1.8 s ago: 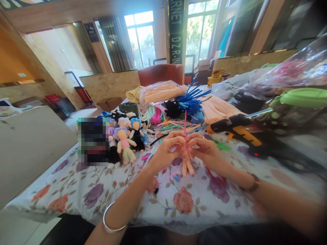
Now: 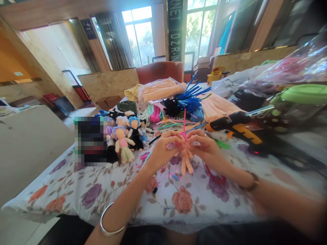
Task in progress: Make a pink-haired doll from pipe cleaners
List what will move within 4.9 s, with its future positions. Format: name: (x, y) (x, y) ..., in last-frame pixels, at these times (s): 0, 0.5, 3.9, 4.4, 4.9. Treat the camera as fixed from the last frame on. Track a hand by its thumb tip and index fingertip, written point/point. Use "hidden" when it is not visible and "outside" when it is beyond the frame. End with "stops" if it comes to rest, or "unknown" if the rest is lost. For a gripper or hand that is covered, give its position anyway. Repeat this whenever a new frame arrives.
pink-haired pipe cleaner doll: (185, 152) (185, 152) (180, 141) (176, 137) (176, 135)
black and orange hot glue gun: (234, 123) (234, 123) (231, 114) (222, 119) (220, 120)
left hand: (186, 146)/(185, 148) (183, 146)/(186, 149) (181, 138)/(171, 129) (179, 137)/(164, 130) (180, 138)/(164, 129)
right hand: (186, 146)/(186, 148) (187, 146)/(186, 148) (221, 125)/(220, 125) (214, 136)/(215, 138) (212, 136)/(215, 140)

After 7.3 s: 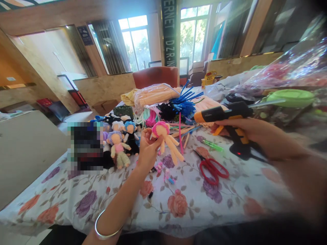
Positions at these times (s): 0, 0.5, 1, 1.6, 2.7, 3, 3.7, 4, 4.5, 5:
pink-haired pipe cleaner doll: (167, 140) (160, 137) (170, 141) (187, 142) (184, 146) (185, 145) (184, 146) (183, 146) stops
black and orange hot glue gun: (226, 116) (224, 126) stops
left hand: (165, 136)/(152, 132) (157, 133)/(143, 131) (165, 137)/(153, 134) (152, 130)/(147, 128) (153, 138)/(154, 137) (162, 137)/(162, 135) (164, 136)/(163, 134) (165, 137)/(163, 134) (165, 137)/(159, 133) (168, 138)/(163, 136)
right hand: (218, 124)/(220, 127) (222, 134)/(224, 127) (192, 140)/(194, 146) (183, 142)/(182, 148) (182, 143)/(182, 157) (183, 141)/(182, 152) (182, 143)/(180, 154) (181, 145)/(179, 156) (180, 149)/(178, 156) (179, 150)/(178, 156)

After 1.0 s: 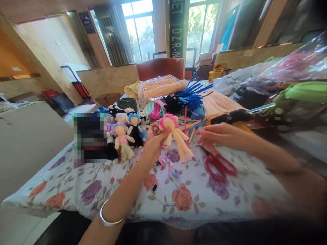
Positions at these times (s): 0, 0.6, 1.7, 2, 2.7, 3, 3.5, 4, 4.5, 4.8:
pink-haired pipe cleaner doll: (175, 134) (193, 136) (191, 140) (192, 138) (191, 139) (189, 139) stops
left hand: (171, 129)/(157, 126) (156, 123)/(152, 120) (157, 131)/(158, 130) (167, 129)/(167, 128) (170, 128)/(168, 127) (170, 130)/(168, 127) (171, 130)/(165, 126) (174, 131)/(169, 128) stops
right hand: (200, 134)/(201, 140) (190, 135)/(188, 142) (189, 136)/(188, 151) (189, 134)/(188, 146) (189, 136)/(185, 148) (188, 138)/(185, 149) (186, 142)/(184, 149) stops

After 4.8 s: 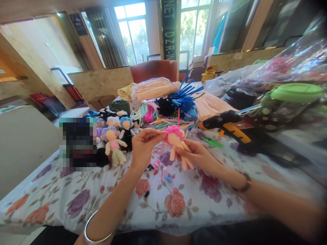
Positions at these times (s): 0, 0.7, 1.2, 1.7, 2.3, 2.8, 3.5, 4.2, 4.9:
left hand: (166, 136)/(160, 134) (163, 133)/(163, 131) (164, 133)/(166, 133) (164, 133)/(164, 134) (165, 134)/(166, 135) stops

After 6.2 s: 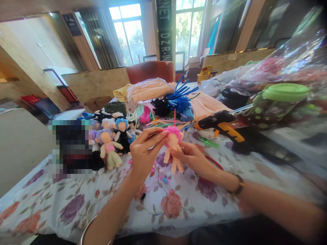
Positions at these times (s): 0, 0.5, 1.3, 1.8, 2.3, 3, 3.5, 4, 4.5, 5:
pink-haired pipe cleaner doll: (175, 148) (178, 140) (168, 133) (161, 128) (163, 129) (164, 133) (140, 126) (135, 127) stops
left hand: (166, 139)/(169, 132) (167, 134)/(167, 129) (166, 136)/(165, 133) (158, 133)/(156, 130) (164, 135)/(161, 133) (168, 139)/(169, 134) (148, 129)/(144, 126) (143, 128)/(141, 127) (144, 128)/(141, 126) (146, 128)/(143, 126)
right hand: (170, 150)/(174, 158) (176, 140)/(173, 148) (178, 134)/(170, 142) (174, 137)/(171, 148) (171, 147)/(170, 152) (173, 155)/(176, 160) (171, 152)/(173, 151) (157, 156)/(152, 150) (147, 138)/(149, 147) (152, 143)/(156, 152)

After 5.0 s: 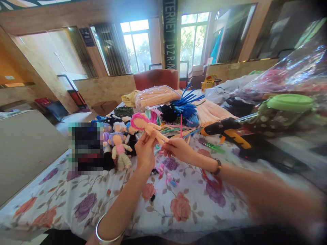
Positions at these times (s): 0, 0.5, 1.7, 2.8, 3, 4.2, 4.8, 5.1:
pink-haired pipe cleaner doll: (148, 128) (146, 129) (154, 128) (165, 137) (164, 138) (160, 138) (149, 135) (148, 135)
left hand: (157, 131)/(154, 129) (152, 131)/(151, 130) (158, 131)/(159, 133) (175, 152)/(175, 141) (173, 140)/(175, 138) (175, 140)/(171, 139) (163, 133)/(160, 134) (161, 132)/(157, 133)
right hand: (162, 146)/(165, 154) (162, 144)/(161, 148) (162, 146)/(162, 150) (179, 148)/(175, 149) (177, 148)/(174, 151) (181, 141)/(181, 149) (190, 148)/(199, 157) (204, 164)/(207, 162)

